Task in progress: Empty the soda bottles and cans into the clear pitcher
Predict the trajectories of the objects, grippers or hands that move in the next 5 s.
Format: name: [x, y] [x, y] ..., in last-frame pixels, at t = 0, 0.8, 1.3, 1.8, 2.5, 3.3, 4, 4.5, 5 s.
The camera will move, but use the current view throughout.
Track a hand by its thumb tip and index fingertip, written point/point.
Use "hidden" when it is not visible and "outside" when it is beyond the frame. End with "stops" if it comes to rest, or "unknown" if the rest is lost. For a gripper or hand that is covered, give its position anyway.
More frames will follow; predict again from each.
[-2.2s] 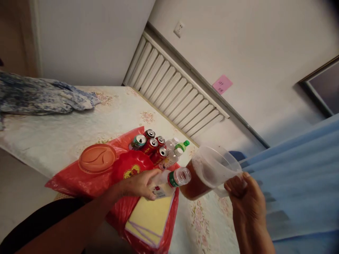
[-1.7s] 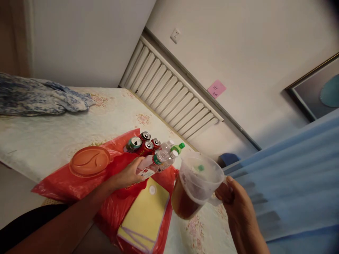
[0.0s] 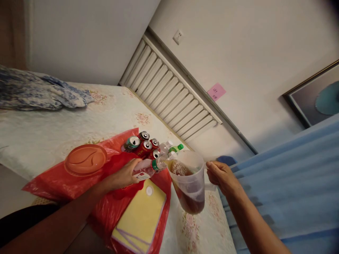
clear plastic pitcher: [188, 182] [188, 182] [188, 182] [188, 182] [188, 183] [172, 175] [142, 159] [140, 161] [140, 161]
clear bottle with green neck band: [144, 170] [144, 170] [144, 170] [143, 170] [144, 170] [139, 153] [117, 139] [117, 156] [116, 177]
white bottle cap: [149, 191] [149, 191] [149, 191] [149, 191] [149, 191] [149, 191] [149, 191] [149, 191] [157, 198]
right hand: [207, 161]/[214, 174] [206, 160]/[214, 172] [205, 160]/[214, 173] [204, 160]/[213, 172] [204, 160]/[212, 173] [207, 164]/[204, 182] [166, 161]/[162, 175] [152, 187]/[157, 180] [154, 199]/[154, 195]

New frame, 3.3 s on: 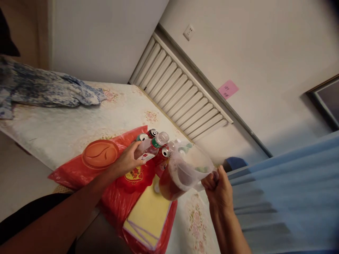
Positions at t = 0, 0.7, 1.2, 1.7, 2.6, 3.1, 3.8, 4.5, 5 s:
clear plastic pitcher: [182, 173] [151, 155] [150, 158] stops
clear bottle with green neck band: [149, 150] [129, 135] [128, 151] [128, 172] [173, 218] [172, 218] [171, 219] [174, 218] [184, 221]
white bottle cap: [157, 188] [157, 188] [157, 188] [166, 195] [235, 236] [239, 242] [225, 233] [226, 229] [211, 207]
left hand: [144, 160]/[144, 144] [133, 145]/[126, 134] unknown
right hand: [218, 164]/[214, 182] [175, 159]/[171, 172] [160, 183]/[165, 177] [162, 196]/[162, 191] [213, 227]/[213, 214] [215, 228]/[212, 215] [207, 224]/[203, 215] [208, 222]/[206, 214] [196, 244]/[191, 211]

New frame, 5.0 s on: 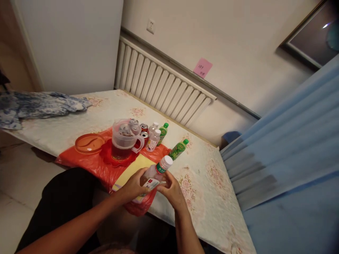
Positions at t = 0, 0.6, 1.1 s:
clear bottle with green neck band: [153, 176] [178, 176] [189, 165]
white bottle cap: [168, 161] [196, 166] [202, 157]
left hand: [150, 189]/[152, 169] [147, 171]/[147, 168] [141, 171]/[141, 171]
right hand: [156, 186]/[159, 169] [177, 180]/[180, 174] [187, 166]/[190, 164]

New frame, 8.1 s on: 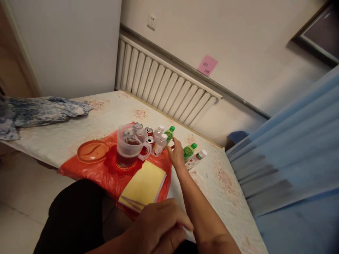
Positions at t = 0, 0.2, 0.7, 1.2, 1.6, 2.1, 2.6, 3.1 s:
clear bottle with lemon label: [159, 145] [159, 145] [160, 150] [157, 180] [149, 197] [133, 201] [120, 198] [112, 197]
white bottle cap: [164, 136] [164, 136] [169, 142] [174, 165] [167, 183] [160, 175] [154, 176] [154, 176]
left hand: [178, 223]/[181, 229] [164, 207]/[164, 211] [152, 198]/[155, 199] [152, 193]/[151, 167] [144, 212]/[147, 189] [130, 218]/[132, 194] [120, 211]/[120, 189] [112, 212]/[111, 190]
right hand: [168, 146]/[171, 138] [162, 140]/[164, 131] [166, 144]/[166, 138] [167, 170]/[166, 161] [163, 188]/[160, 179] [159, 167]/[158, 168] [155, 160]/[155, 161] [145, 140]/[145, 151]

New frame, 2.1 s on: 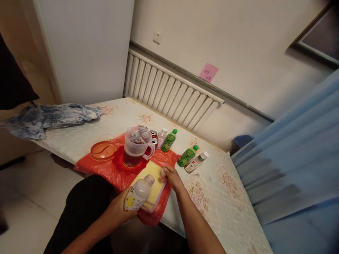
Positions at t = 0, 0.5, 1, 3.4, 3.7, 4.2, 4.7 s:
clear plastic pitcher: [136, 147] [136, 147] [135, 146] [162, 150] stops
clear bottle with lemon label: [138, 195] [126, 192] [119, 191] [138, 149] stops
left hand: [135, 210]/[137, 190] [126, 203]/[127, 185] [119, 203]/[119, 184] [135, 157]/[139, 148] stops
right hand: [162, 166]/[161, 167] [159, 160]/[158, 160] [150, 140]/[149, 150] [169, 129]/[175, 139] stops

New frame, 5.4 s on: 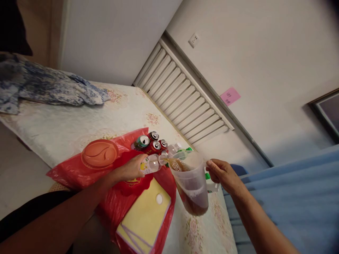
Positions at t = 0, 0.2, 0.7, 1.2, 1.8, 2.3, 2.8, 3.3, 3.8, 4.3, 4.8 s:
clear plastic pitcher: [190, 184] [190, 184] [189, 184] [180, 178] [170, 171] [153, 157] [148, 159] stops
clear bottle with lemon label: [150, 164] [150, 165] [150, 165] [150, 165] [145, 148] [132, 137] [127, 136] [121, 165] [161, 208] [168, 215] [172, 219]
white bottle cap: [159, 199] [159, 199] [159, 199] [159, 199] [159, 199] [159, 199] [159, 199] [161, 200] [190, 210] [206, 223] [211, 234]
left hand: [144, 174]/[150, 164] [145, 174]/[149, 164] [145, 174]/[150, 163] [142, 175]/[149, 162] [144, 160]/[144, 144] [135, 148]/[128, 136] [131, 150]/[123, 137] [130, 180]/[119, 162] [159, 225]/[159, 197] [161, 233]/[166, 204] [164, 235]/[169, 209]

